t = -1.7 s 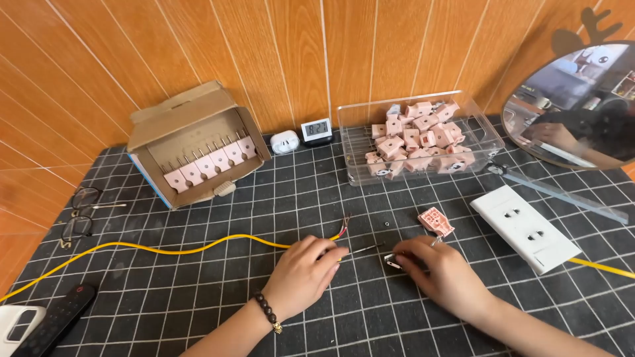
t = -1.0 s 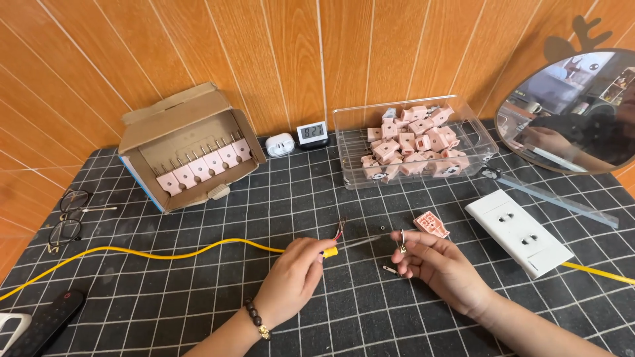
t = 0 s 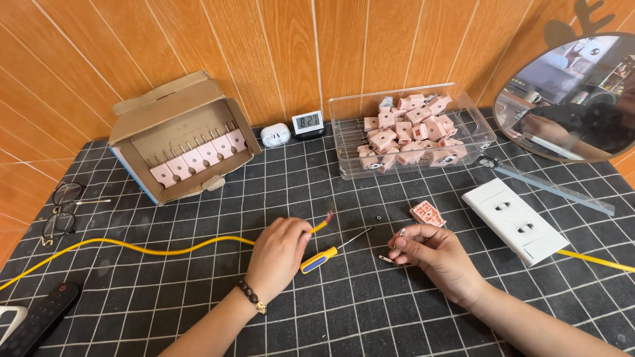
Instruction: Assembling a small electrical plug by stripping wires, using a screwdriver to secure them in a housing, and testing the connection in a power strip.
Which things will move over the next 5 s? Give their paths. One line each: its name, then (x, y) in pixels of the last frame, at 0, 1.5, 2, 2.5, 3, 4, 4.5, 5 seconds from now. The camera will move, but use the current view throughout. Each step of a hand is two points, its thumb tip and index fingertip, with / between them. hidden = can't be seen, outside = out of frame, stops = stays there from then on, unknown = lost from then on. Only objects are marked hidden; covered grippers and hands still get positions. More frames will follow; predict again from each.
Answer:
yellow and blue screwdriver: (330, 253) (330, 253) (320, 237) (332, 252) (333, 258) (331, 262) (326, 252) (312, 249)
yellow cable with stripped ends: (171, 253) (194, 277) stops
left hand: (310, 236)/(310, 231) (346, 295)/(348, 280) (308, 239)/(315, 226) (325, 259)/(334, 244) (327, 261)/(335, 249) (317, 258)/(330, 251) (316, 251)/(326, 243) (327, 288)/(327, 269)

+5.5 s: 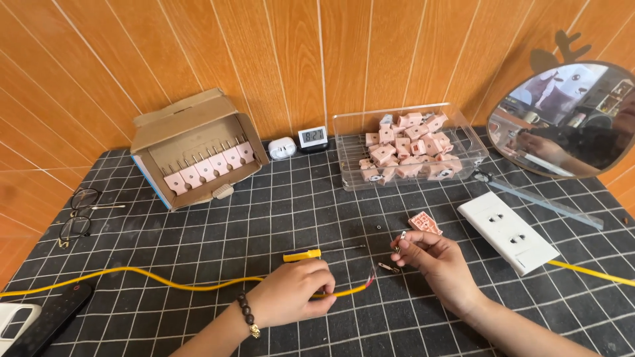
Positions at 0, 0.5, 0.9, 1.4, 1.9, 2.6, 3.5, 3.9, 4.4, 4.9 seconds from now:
yellow and blue screwdriver: (315, 253) (315, 253) (315, 253) (315, 253) (315, 253) (315, 253) (320, 239) (326, 254) (334, 259) (333, 264)
yellow cable with stripped ends: (196, 289) (203, 282) (208, 273) (208, 275) (210, 275) (211, 278) stops
metal plug pin: (400, 242) (396, 249) (392, 259) (390, 261) (388, 263) (393, 272) (392, 260) stops
left hand: (334, 299)/(324, 296) (339, 286)/(351, 277) (341, 286)/(348, 279) (338, 281)/(342, 277) (338, 284)/(342, 280) (340, 296)/(348, 291) (309, 251)/(316, 239) (318, 258)/(321, 254) (322, 269)/(337, 274) (327, 272)/(331, 264)
right hand: (403, 246)/(396, 242) (401, 253)/(394, 247) (394, 262)/(392, 259) (394, 264)/(392, 261) (392, 267)/(390, 264) (395, 271)/(389, 271) (394, 255)/(386, 254) (394, 260)/(386, 260) stops

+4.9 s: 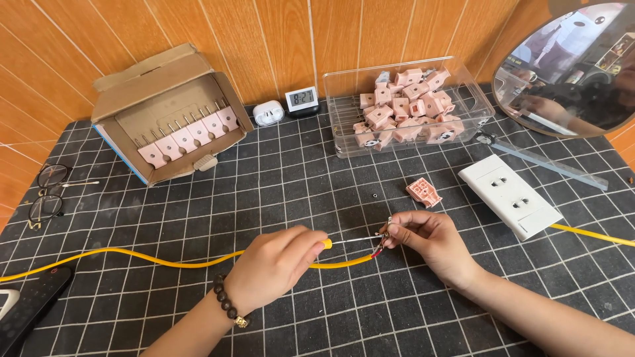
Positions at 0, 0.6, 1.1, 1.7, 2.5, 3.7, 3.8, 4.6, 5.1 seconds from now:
yellow and blue screwdriver: (326, 243) (332, 245) (305, 256) (323, 283) (325, 286) (318, 281) (319, 285) (324, 243) (335, 244)
metal plug pin: (386, 231) (387, 229) (387, 227) (376, 213) (376, 214) (375, 216) (377, 218) (373, 234) (373, 234)
metal plug pin: (380, 236) (380, 236) (380, 236) (380, 236) hidden (386, 237) (387, 234) (391, 216) (397, 215)
left hand: (321, 249)/(324, 239) (326, 254)/(339, 244) (319, 239)/(319, 227) (341, 265)/(335, 258) (343, 266)/(335, 262) (339, 264)/(333, 260) (342, 268)/(336, 263) (335, 259)/(322, 208) (334, 252)/(335, 238)
right hand: (390, 230)/(386, 231) (392, 226)/(388, 229) (393, 225)/(388, 224) (396, 227)/(388, 224) (383, 241)/(378, 228) (380, 243)/(384, 230) (382, 242)/(387, 233) (398, 225)/(387, 202) (405, 221)/(395, 206)

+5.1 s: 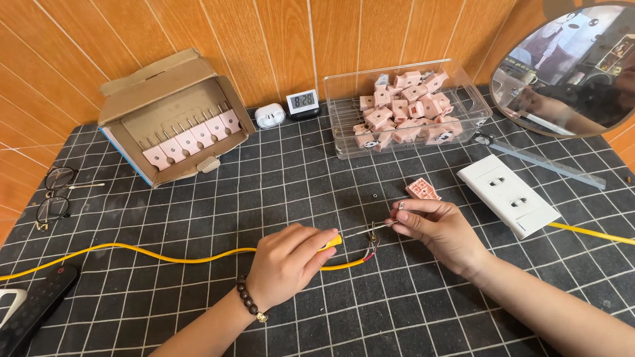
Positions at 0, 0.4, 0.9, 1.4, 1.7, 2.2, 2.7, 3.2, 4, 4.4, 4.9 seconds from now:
yellow and blue screwdriver: (335, 240) (335, 238) (333, 239) (329, 242) (331, 237) (329, 242) (309, 223) stops
yellow cable with stripped ends: (189, 261) (189, 261) (189, 261) (189, 261) (189, 261) (189, 261) (189, 261) (193, 265) (201, 271) (201, 270) (195, 261)
metal plug pin: (372, 232) (372, 232) (372, 232) (372, 232) (372, 232) (372, 232) (372, 232) (371, 226) (381, 221) (381, 221) (375, 212)
metal plug pin: (396, 213) (398, 216) (400, 219) (397, 223) (397, 222) (396, 222) (397, 216) (395, 216) (390, 223) stops
left hand: (334, 249)/(335, 234) (332, 246)/(335, 234) (326, 244)/(338, 235) (319, 240)/(331, 234) (325, 241)/(335, 230) (319, 239)/(331, 235) (309, 229)/(313, 218) (340, 261)/(333, 259) (348, 271)/(340, 271) (349, 272)/(339, 271) (339, 258)/(331, 262)
right hand: (404, 219)/(395, 205) (403, 219)/(396, 208) (402, 223)/(399, 214) (397, 227)/(394, 220) (398, 226)/(396, 218) (396, 226)/(395, 218) (395, 214)/(393, 209) (401, 215)/(393, 211) (393, 227)/(389, 221) (395, 226)/(388, 219) (398, 220)/(384, 220)

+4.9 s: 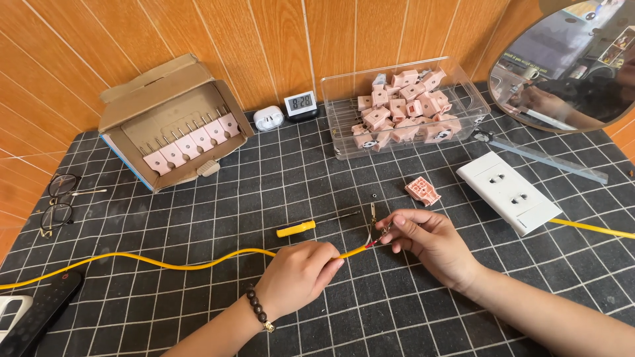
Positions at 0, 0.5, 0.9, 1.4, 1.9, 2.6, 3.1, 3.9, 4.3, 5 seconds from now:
yellow and blue screwdriver: (309, 225) (309, 225) (309, 225) (309, 225) (310, 216) (317, 231) (317, 233) (321, 240) (320, 245) (300, 216)
metal plug pin: (387, 227) (391, 224) (388, 226) (386, 229) (385, 228) (385, 232) (384, 233) (384, 233) (383, 236) (381, 239)
left hand: (339, 261)/(330, 264) (336, 256)/(328, 263) (331, 251)/(326, 255) (290, 239)/(306, 218) (296, 219)/(295, 208) (309, 230)/(309, 225) (308, 233)/(308, 228) (315, 247)/(320, 237) (315, 249)/(317, 239) (296, 221)/(302, 212)
right hand: (398, 221)/(383, 221) (395, 230)/(389, 220) (395, 229)/(386, 223) (388, 229)/(381, 225) (387, 230)/(380, 224) (390, 239)/(382, 229) (390, 239)/(384, 230) (388, 239)/(383, 233) (387, 241)/(381, 234) (381, 240)/(375, 235)

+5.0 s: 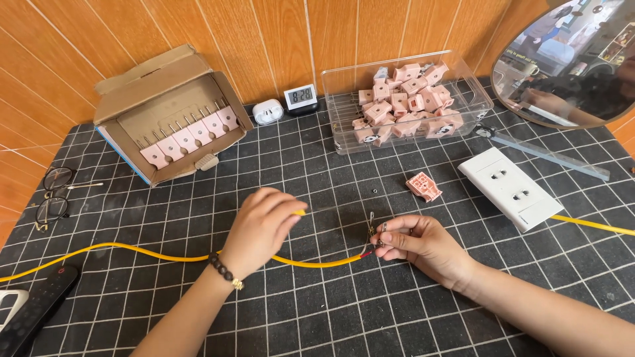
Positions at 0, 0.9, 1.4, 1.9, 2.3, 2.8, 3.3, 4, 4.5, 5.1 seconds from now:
yellow cable with stripped ends: (190, 259) (189, 266) (190, 274) (193, 276) (196, 276) (196, 279) (199, 279) (204, 285) (203, 284) (209, 285)
metal plug pin: (371, 222) (366, 214) (359, 209) (364, 215) (380, 226) (383, 225) (383, 232) (383, 217) (375, 231) (376, 238)
metal plug pin: (382, 235) (371, 226) (365, 219) (370, 222) (386, 236) (389, 233) (388, 238) (395, 224) (390, 231) (383, 241)
pink plug housing half: (422, 184) (420, 186) (394, 237) (389, 234) (385, 237) (387, 236) (384, 240) (386, 236) (381, 242) (377, 255)
left hand: (296, 217)/(302, 208) (340, 266)/(341, 266) (345, 267)/(348, 266) (344, 271)/(356, 257) (348, 272)/(364, 258) (345, 266)/(361, 256) (340, 263)/(360, 254) (346, 271)/(367, 258) (365, 278)/(365, 256) (378, 235)/(380, 235)
right hand: (382, 237)/(376, 231) (415, 194)/(424, 181) (389, 251)/(383, 248) (384, 237)/(378, 237) (379, 245)/(362, 229) (385, 246)/(366, 220) (377, 249)/(361, 227) (387, 233)/(366, 227) (380, 240)/(359, 236) (372, 252)/(356, 260)

